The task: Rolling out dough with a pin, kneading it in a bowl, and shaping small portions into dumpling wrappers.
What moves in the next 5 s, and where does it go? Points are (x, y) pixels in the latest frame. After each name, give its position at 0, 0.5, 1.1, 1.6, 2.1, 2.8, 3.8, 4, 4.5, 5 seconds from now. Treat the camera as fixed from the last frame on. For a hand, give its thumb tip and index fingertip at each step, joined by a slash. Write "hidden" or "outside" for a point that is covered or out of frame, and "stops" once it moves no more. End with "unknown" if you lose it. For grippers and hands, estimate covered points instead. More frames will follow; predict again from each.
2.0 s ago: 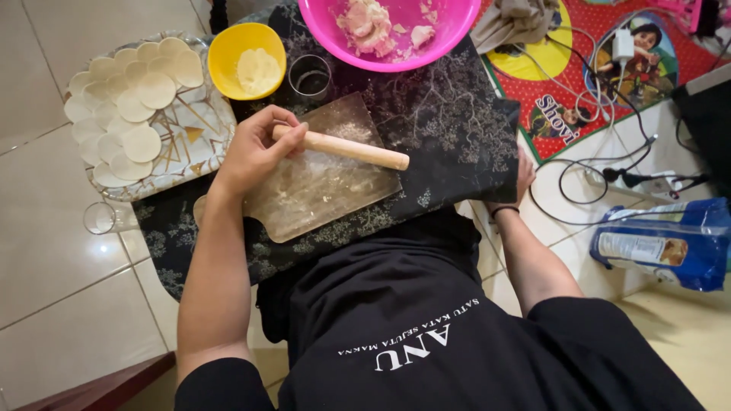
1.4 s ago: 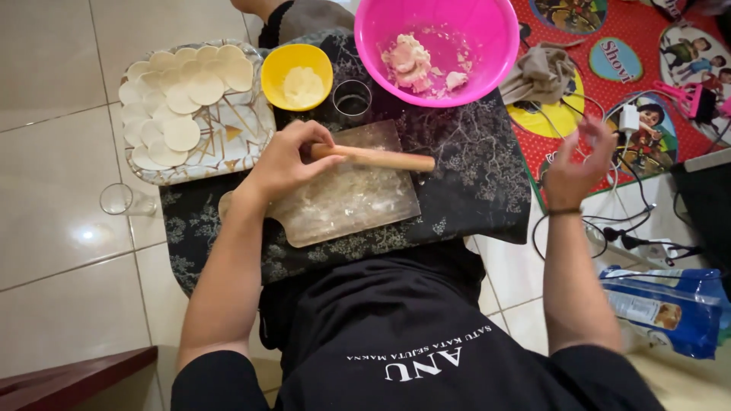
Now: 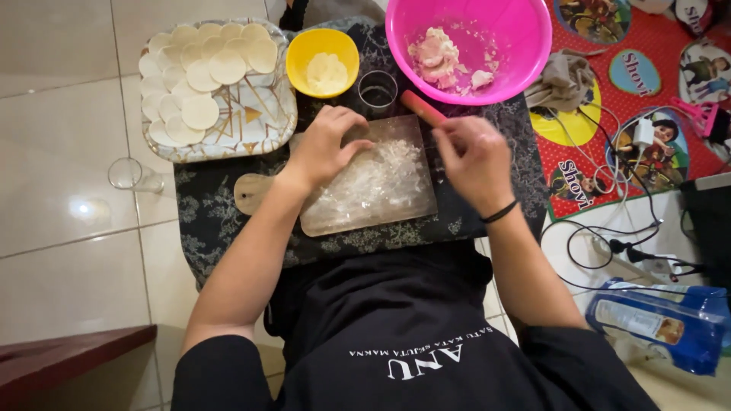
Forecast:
wooden rolling pin: (448, 128) (464, 127) stops
large lump of dough: (436, 57) (436, 57) (446, 48) (449, 62) (452, 62) (464, 64) (455, 72) (455, 73) (456, 76) (455, 82)
left hand: (375, 146)/(368, 129) (402, 84)/(402, 68) (431, 53)/(430, 32) (438, 62)/(437, 50) (429, 59)/(430, 57) (441, 75)/(465, 56) (455, 72)/(449, 66) (456, 74)/(451, 66) (439, 68)/(446, 70) (453, 75)/(448, 72)
right hand: (436, 132)/(442, 129) (446, 42)/(451, 29) (450, 39)/(453, 40) (462, 58)/(458, 39) (467, 47)/(460, 27) (470, 72)/(462, 63) (482, 72)/(471, 54) (489, 68)/(470, 58) (482, 76)/(473, 64) (494, 52)/(485, 41)

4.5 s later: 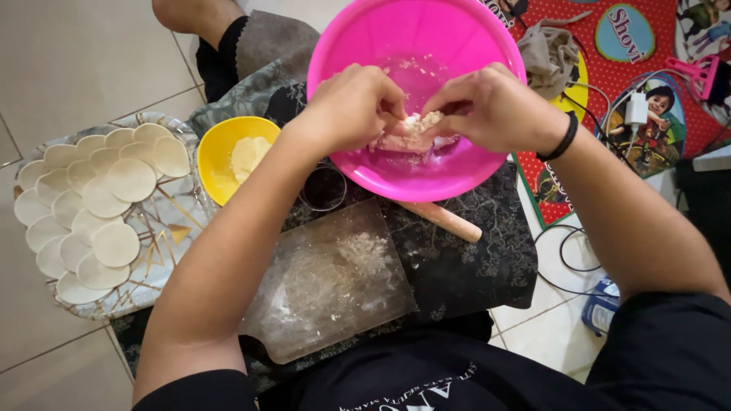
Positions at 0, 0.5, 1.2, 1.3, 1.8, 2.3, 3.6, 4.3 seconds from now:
large lump of dough: (408, 131) (408, 138) (413, 140) (414, 139) (418, 138) (420, 177) stops
small piece of dough: hidden (442, 96) (425, 121) (427, 122) (434, 114) (410, 140) (309, 253) (309, 251)
left hand: (384, 123)/(394, 124) (403, 132)/(397, 126) (395, 139)/(395, 135) (394, 139)/(395, 134) (398, 140)/(396, 133) (392, 177)/(393, 129) (301, 256)/(297, 240) (300, 245)/(295, 235)
right hand: (438, 132)/(426, 118) (450, 114)/(437, 96) (428, 144)/(420, 117) (429, 141)/(422, 121) (436, 120)/(423, 110) (423, 153)/(408, 105) (314, 267)/(303, 238) (302, 292)/(290, 243)

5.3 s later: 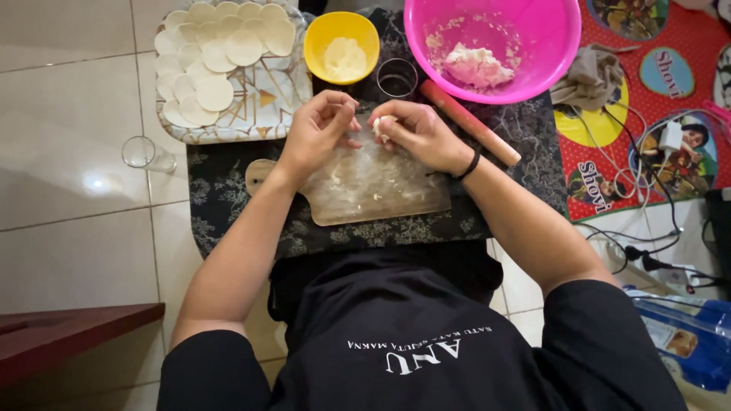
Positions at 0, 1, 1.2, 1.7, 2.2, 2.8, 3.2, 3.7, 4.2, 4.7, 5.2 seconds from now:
small piece of dough: (383, 127) (388, 129) (392, 122) (403, 104) (389, 122) (381, 139) (378, 140) (373, 141) (375, 138) (383, 136) (384, 131)
left hand: (352, 105)/(355, 102) (352, 102)/(357, 106) (351, 103)/(357, 105) (383, 151)/(380, 133) (378, 131)/(380, 128) (387, 144)/(356, 87) (364, 110)/(351, 81) (339, 95)/(344, 82) stops
right hand: (380, 123)/(371, 124) (382, 121)/(378, 136) (404, 101)/(412, 147) (392, 108)/(383, 76) (413, 94)/(375, 111) (379, 133)/(362, 132) (378, 123)/(369, 140) (375, 153)/(352, 132) (374, 133)/(359, 131) (375, 140)/(368, 143) (371, 141)/(367, 129)

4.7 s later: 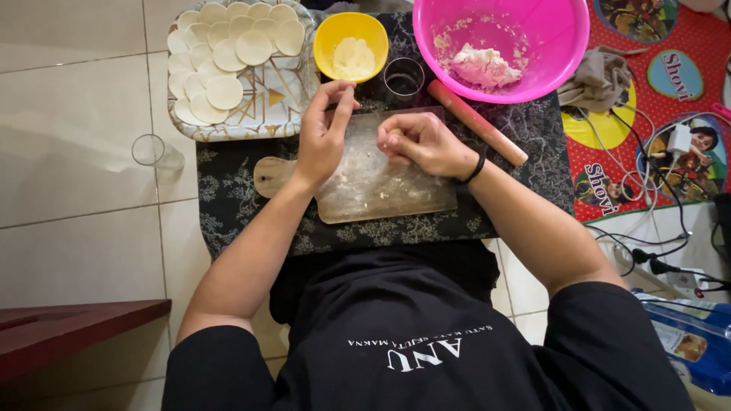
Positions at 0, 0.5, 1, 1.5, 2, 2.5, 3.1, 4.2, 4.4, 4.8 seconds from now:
left hand: (351, 95)/(357, 85) (352, 96)/(358, 86) (351, 96)/(358, 87) (349, 95)/(359, 88) (349, 93)/(361, 90) (351, 95)/(364, 92) (351, 95)/(365, 96) (369, 107)/(364, 137) (358, 113)/(355, 152) (253, 148)/(258, 157)
right hand: (385, 139)/(378, 143) (381, 141)/(377, 129) (385, 134)/(378, 145) (382, 139)/(372, 149) (376, 142)/(370, 148) (369, 141)/(362, 145) (372, 126)/(364, 133) (368, 141)/(372, 150) (370, 145)/(372, 155) (506, 122)/(502, 127)

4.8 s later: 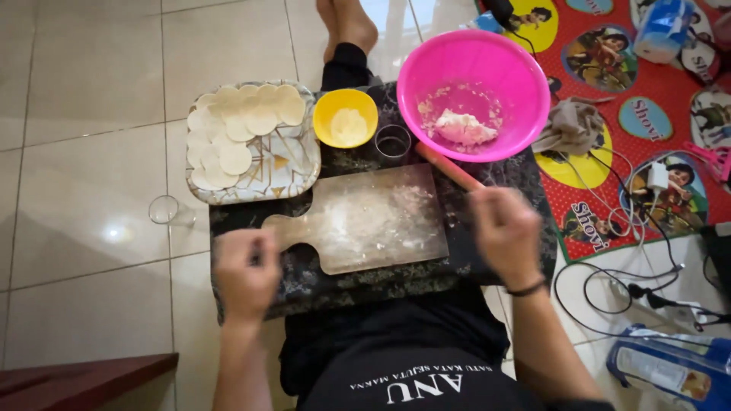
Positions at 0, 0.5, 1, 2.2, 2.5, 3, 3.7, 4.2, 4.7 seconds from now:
left hand: (267, 234)/(271, 241) (218, 259)/(224, 281) (217, 260)/(218, 283) (329, 181)/(325, 163) (372, 177)/(392, 164) (363, 168)/(388, 164) (374, 176)/(392, 172) (365, 162)/(393, 166) (359, 161)/(389, 169)
right hand: (478, 197)/(476, 200) (541, 218)/(543, 246) (538, 220)/(546, 241) (375, 197)/(405, 227) (377, 190)/(386, 212) (370, 199)/(357, 190) (373, 200)/(371, 207) (370, 197)/(361, 197) (367, 210)/(354, 202)

